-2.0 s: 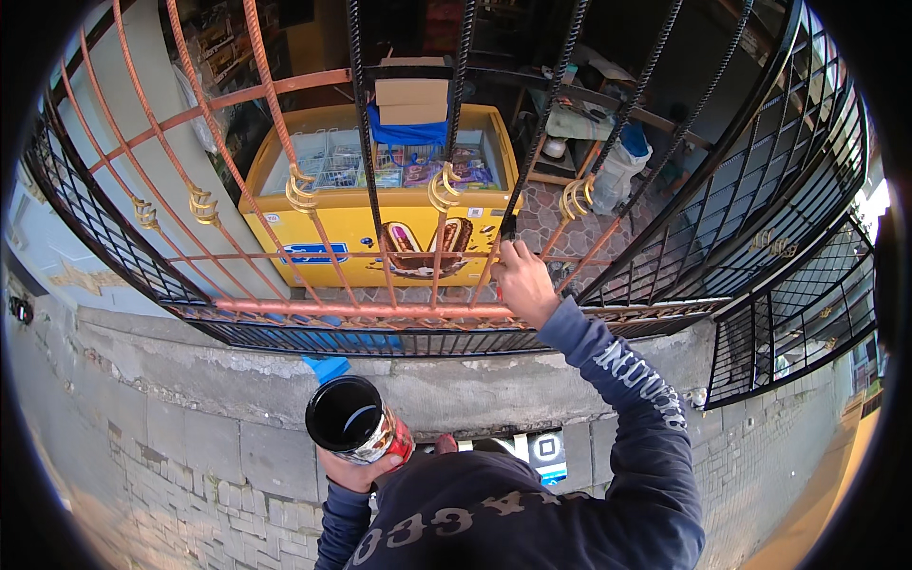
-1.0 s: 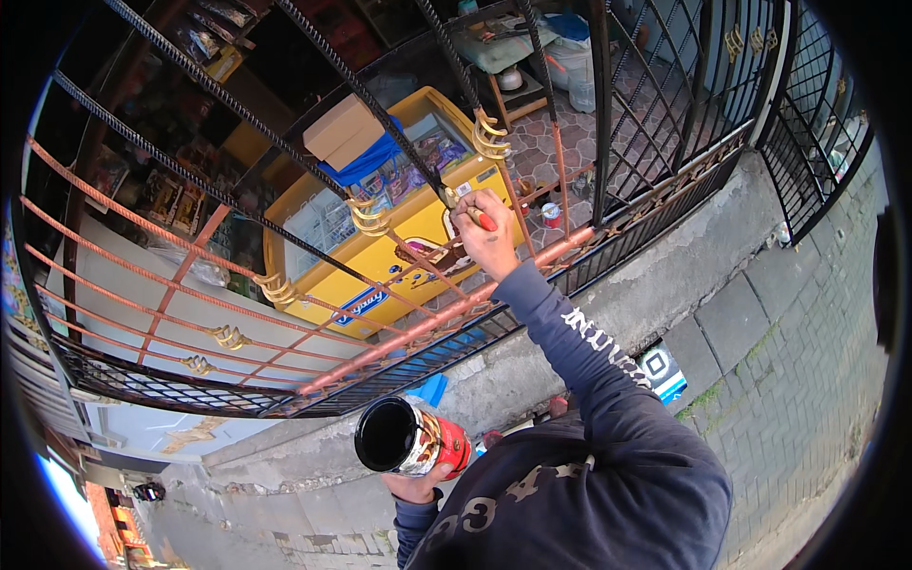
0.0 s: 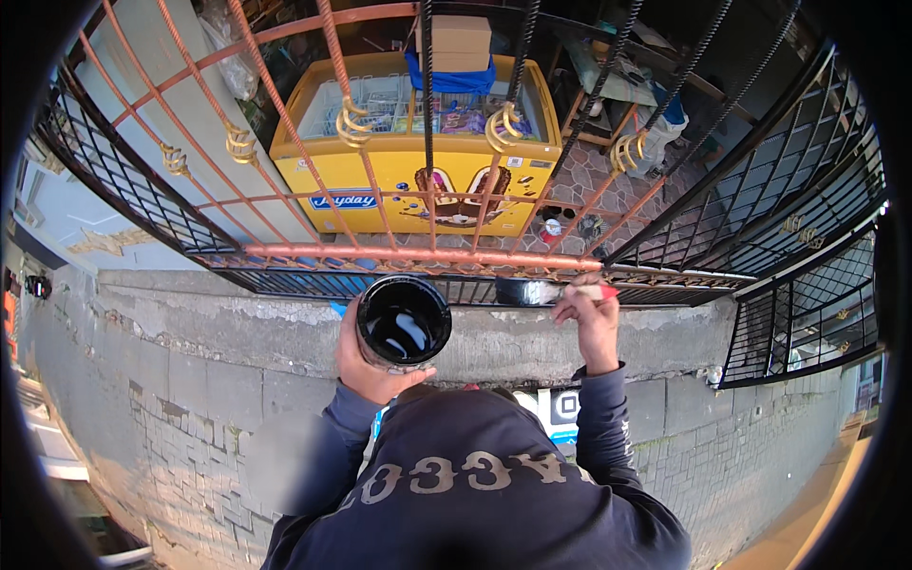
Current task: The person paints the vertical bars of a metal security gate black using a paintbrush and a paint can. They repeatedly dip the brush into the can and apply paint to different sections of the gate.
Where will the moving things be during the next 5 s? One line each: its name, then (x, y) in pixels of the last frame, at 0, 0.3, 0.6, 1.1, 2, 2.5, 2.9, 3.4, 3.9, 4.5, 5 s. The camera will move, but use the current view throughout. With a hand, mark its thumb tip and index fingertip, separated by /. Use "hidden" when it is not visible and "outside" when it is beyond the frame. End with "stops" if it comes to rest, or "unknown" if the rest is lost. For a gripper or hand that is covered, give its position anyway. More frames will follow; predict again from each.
open can of black paint: (403, 323) (370, 319) (330, 334) (303, 345) (327, 356) (317, 350) (324, 348) (314, 346) (319, 344) (311, 334) (318, 330)
paintbrush with red-tipped wooden handle: (553, 294) (432, 311) (327, 325) (295, 325) (322, 324) (315, 320) (315, 323) (316, 339) (308, 337) (329, 292) (318, 334)
left hand: (430, 372)/(364, 297) (392, 350)/(316, 288) (355, 346)/(272, 302) (325, 356)/(255, 320) (352, 371)/(288, 340) (341, 372)/(274, 333) (348, 375)/(278, 333) (338, 369)/(272, 329) (340, 371)/(276, 325) (333, 360)/(266, 321) (344, 361)/(274, 320)
right hand: (568, 292)/(572, 287) (429, 316)/(447, 288) (321, 343)/(324, 317) (292, 338)/(290, 315) (321, 326)/(319, 309) (313, 331)/(315, 307) (310, 332)/(314, 306) (335, 357)/(321, 347) (325, 358)/(314, 342) (321, 293)/(332, 278) (329, 349)/(319, 330)

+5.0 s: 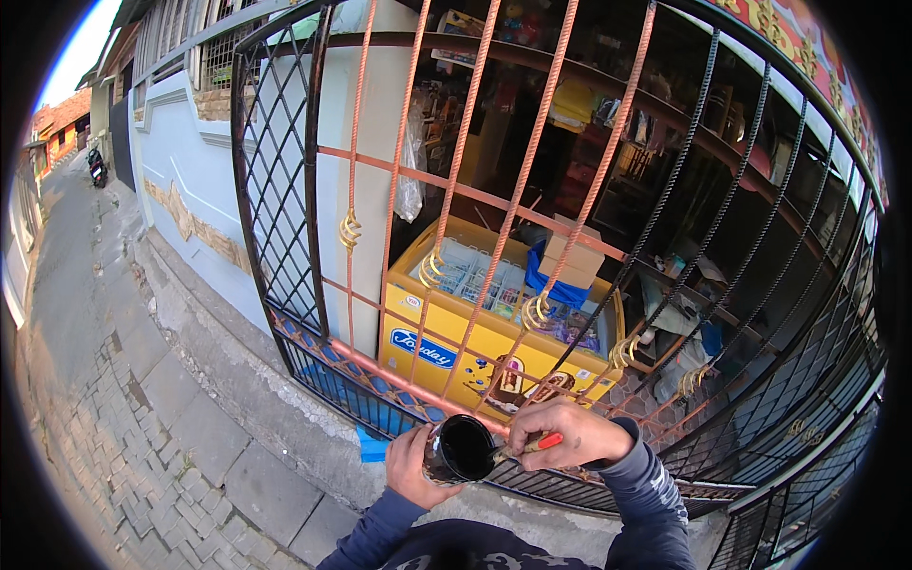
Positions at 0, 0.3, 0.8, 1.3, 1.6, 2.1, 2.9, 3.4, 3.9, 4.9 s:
open can of black paint: (459, 450) (461, 453) (498, 454) (486, 458) (456, 471) (415, 467) (400, 463) (402, 459) (410, 455) (416, 459)
paintbrush with red-tipped wooden handle: (520, 449) (534, 441) (581, 433) (603, 401) (676, 314) (713, 59) (674, 22) (680, 28) (682, 40) (674, 50)
left hand: (462, 481)/(427, 427) (468, 485)/(428, 430) (506, 488)/(469, 433) (509, 499)/(456, 438) (483, 508)/(442, 452) (441, 494)/(412, 450) (386, 461)/(398, 447) (384, 455)/(403, 443) (437, 482)/(406, 438) (447, 486)/(408, 437)
right hand: (526, 461)/(522, 446) (540, 453)/(535, 441) (591, 423)/(588, 419) (634, 395)/(622, 391) (705, 316)/(694, 309) (714, 61)/(713, 55) (677, 16)/(672, 13) (679, 22)/(674, 19) (682, 35)/(676, 32) (678, 42)/(672, 39)

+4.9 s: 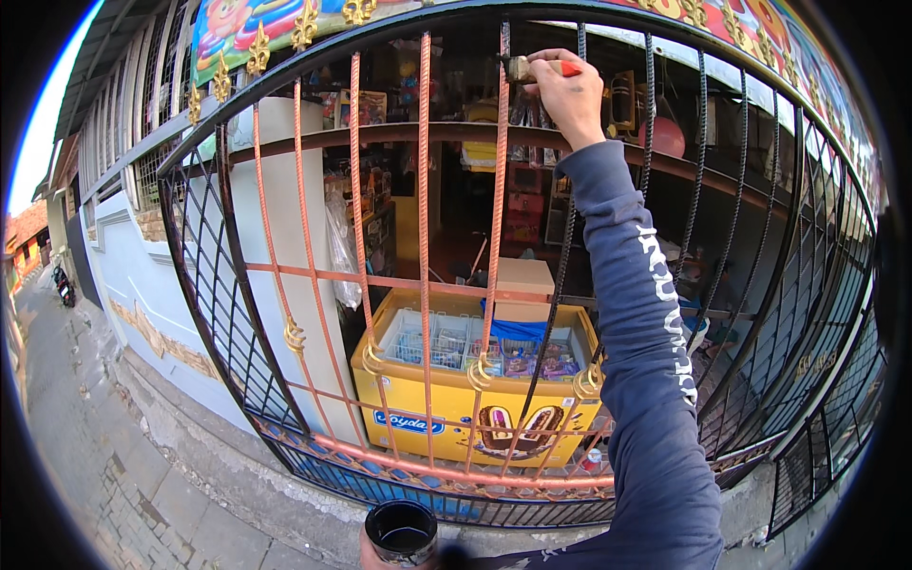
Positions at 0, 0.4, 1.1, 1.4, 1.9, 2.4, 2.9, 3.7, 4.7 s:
paintbrush with red-tipped wooden handle: (536, 68) (547, 47) (531, 61) (517, 24) (513, 5) (507, 10) (519, 18) (513, 49) (509, 78)
left hand: (437, 552)/(388, 517) (437, 554)/(395, 516) (436, 551)/(394, 515) (430, 543)/(398, 513) (415, 530)/(400, 508) (395, 522)/(401, 503) (436, 539)/(392, 501) (376, 527)/(405, 512) (444, 548)/(393, 507)
right hand: (537, 58)/(530, 57) (542, 45)/(541, 42) (537, 51)/(532, 48) (507, 18)/(512, 17) (497, 9)/(514, 7) (507, 18)/(503, 18) (528, 27)/(510, 25) (527, 50)/(518, 54) (513, 71)/(507, 74)

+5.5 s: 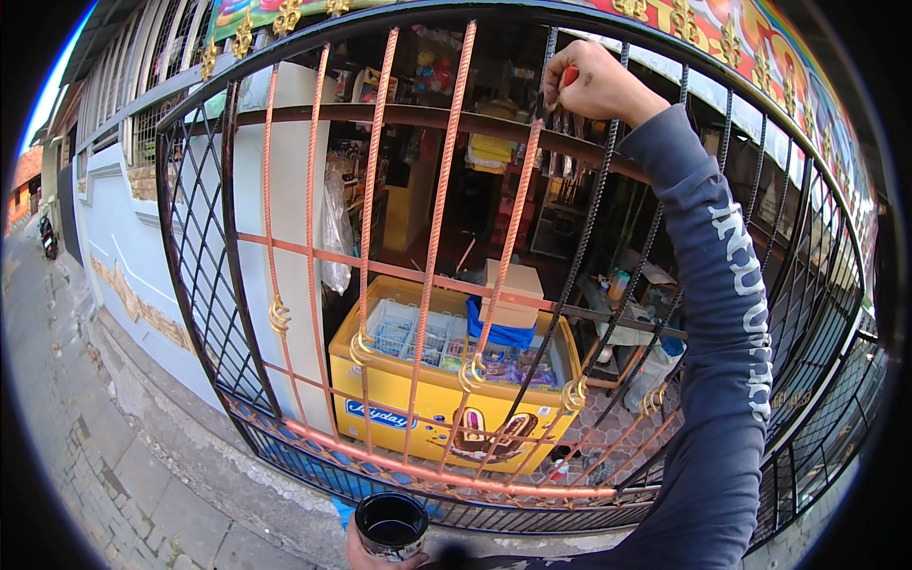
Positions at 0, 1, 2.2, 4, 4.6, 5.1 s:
paintbrush with red-tipped wooden handle: (553, 94) (565, 99) (557, 54) (565, 96) (582, 116) (593, 88)
right hand: (566, 92)/(551, 96) (582, 96)/(561, 97) (564, 58)/(553, 55) (566, 91)/(567, 87) (574, 110)/(578, 107) (598, 82)/(596, 77)

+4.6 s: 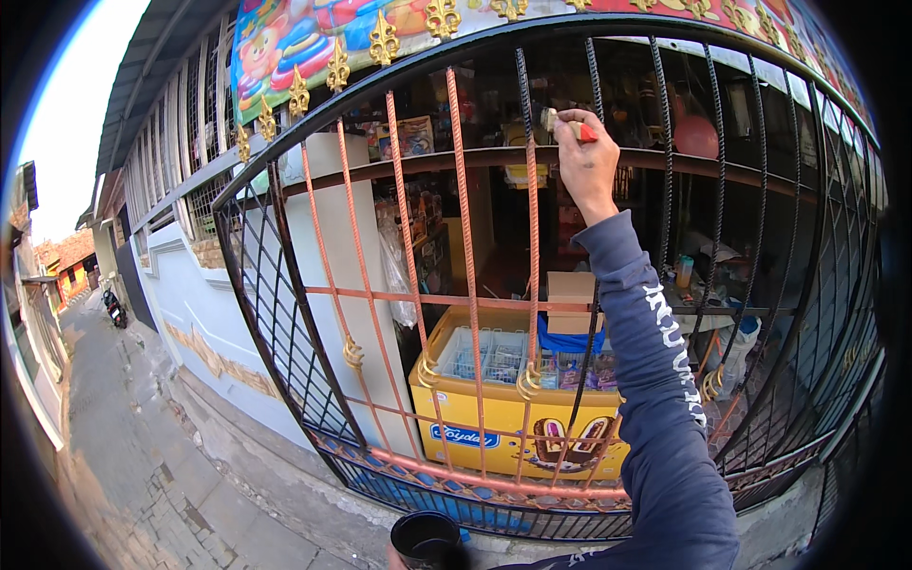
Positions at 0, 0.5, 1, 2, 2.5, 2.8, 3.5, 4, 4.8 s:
open can of black paint: hidden hidden (416, 547) (416, 550) (409, 550) (413, 546) (409, 550) stops
paintbrush with red-tipped wooden handle: (563, 125) (568, 95) (578, 109) (572, 137) (574, 142) (563, 151) stops
right hand: (553, 123)/(558, 119) (569, 89)/(568, 83) (580, 104)/(582, 100) (574, 129)/(576, 125) (581, 138)/(580, 135) (558, 153)/(560, 148) (567, 145)/(567, 142) (556, 148)/(558, 146) (567, 136)/(565, 133)

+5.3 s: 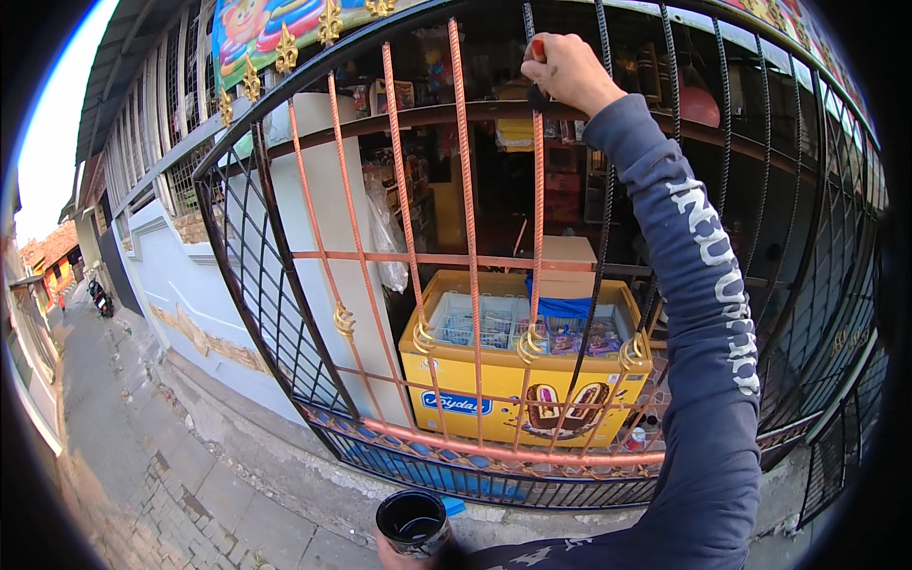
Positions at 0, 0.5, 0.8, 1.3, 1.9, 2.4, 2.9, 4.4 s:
open can of black paint: (413, 526) (417, 513) (417, 511) (410, 512) (414, 511) (425, 512) (471, 480) (538, 498)
paintbrush with red-tipped wooden handle: (537, 74) (533, 78) (537, 73) (544, 79) (561, 110) (547, 146) (585, 365) (631, 446)
left hand: (451, 546)/(412, 512) (450, 533)/(415, 498) (449, 529)/(414, 496) (445, 532)/(408, 496) (449, 534)/(417, 494) (455, 531)/(422, 492) (497, 514)/(440, 462) (540, 510)/(495, 483)
right hand: (525, 62)/(535, 56) (518, 69)/(530, 62) (523, 63)/(537, 58) (534, 65)/(548, 65) (560, 97)/(566, 96) (550, 141)/(553, 137) (619, 363)/(615, 352) (664, 432)/(660, 421)

